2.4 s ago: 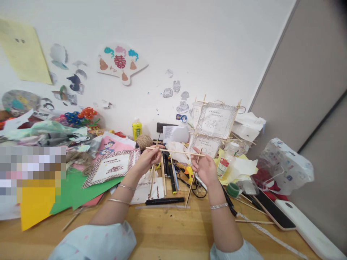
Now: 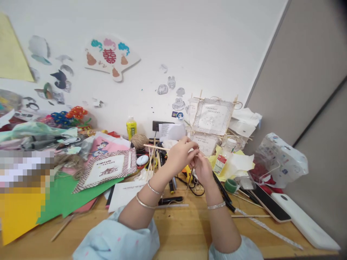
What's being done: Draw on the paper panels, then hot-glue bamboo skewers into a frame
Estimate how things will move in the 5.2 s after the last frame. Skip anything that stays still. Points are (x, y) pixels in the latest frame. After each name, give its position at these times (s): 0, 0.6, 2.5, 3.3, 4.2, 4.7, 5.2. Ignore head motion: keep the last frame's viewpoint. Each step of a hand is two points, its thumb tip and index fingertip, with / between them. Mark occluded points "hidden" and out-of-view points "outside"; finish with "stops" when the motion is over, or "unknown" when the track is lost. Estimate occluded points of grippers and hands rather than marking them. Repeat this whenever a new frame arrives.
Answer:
yellow hot glue gun: (187, 171) (187, 171) (187, 171) (187, 171) (187, 168) (197, 162) (208, 153)

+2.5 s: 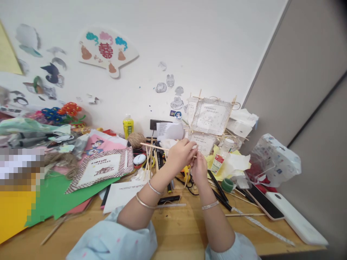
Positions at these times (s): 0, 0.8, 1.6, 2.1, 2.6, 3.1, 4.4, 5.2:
yellow hot glue gun: (186, 172) (186, 172) (185, 168) (195, 161) (207, 153) (210, 160) stops
left hand: (195, 148)/(195, 147) (193, 149)/(196, 147) (192, 149)/(196, 146) (192, 149)/(195, 147) (190, 148)/(193, 146) (189, 147)/(192, 146) stops

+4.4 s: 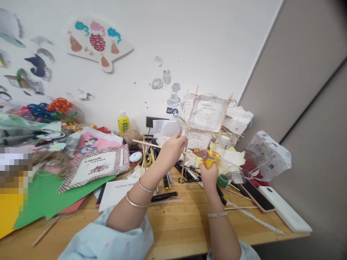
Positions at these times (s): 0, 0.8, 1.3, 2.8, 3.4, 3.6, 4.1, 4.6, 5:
left hand: (186, 143)/(188, 144) (185, 142)/(188, 144) (186, 142)/(187, 145) (183, 142)/(190, 137) (183, 143)/(192, 140) (183, 143)/(192, 141) (183, 144)/(192, 142) stops
right hand: (201, 163)/(203, 163) (200, 163)/(203, 164) (198, 163)/(201, 164) (184, 160)/(182, 166) (184, 160)/(182, 166) (184, 160)/(182, 167) (184, 161)/(181, 166) (186, 161)/(181, 164) (191, 159)/(184, 157)

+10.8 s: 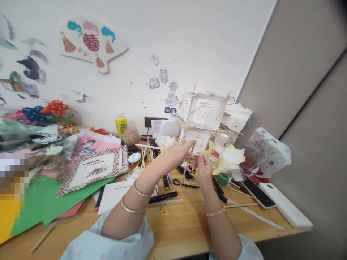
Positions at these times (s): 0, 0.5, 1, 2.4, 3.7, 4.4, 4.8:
left hand: (187, 153)/(195, 145) (188, 153)/(193, 149) (189, 152)/(193, 149) (187, 152)/(192, 148) (185, 152)/(190, 149) (188, 154)/(191, 150) (190, 154)/(193, 153)

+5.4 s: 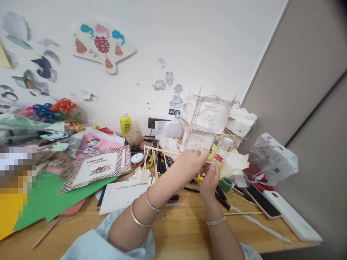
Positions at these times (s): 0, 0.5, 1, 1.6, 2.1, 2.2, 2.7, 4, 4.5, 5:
bamboo skewer frame: (177, 155) (177, 153) (175, 151) stops
left hand: (201, 161)/(205, 158) (200, 160)/(204, 154) (195, 157)/(201, 154) (194, 157)/(202, 154) (194, 157)/(201, 154) (194, 157)/(201, 154) (194, 156)/(200, 155) (194, 156)/(199, 156) (192, 157)/(199, 154) (192, 156)/(201, 146)
right hand: (213, 163)/(204, 163) (210, 161)/(204, 163) (208, 160)/(200, 159) (207, 160)/(201, 158) (206, 160)/(198, 163) (206, 160)/(198, 164) (207, 161)/(198, 163) (206, 160)/(198, 164) (192, 163)/(189, 161) (194, 164)/(191, 171)

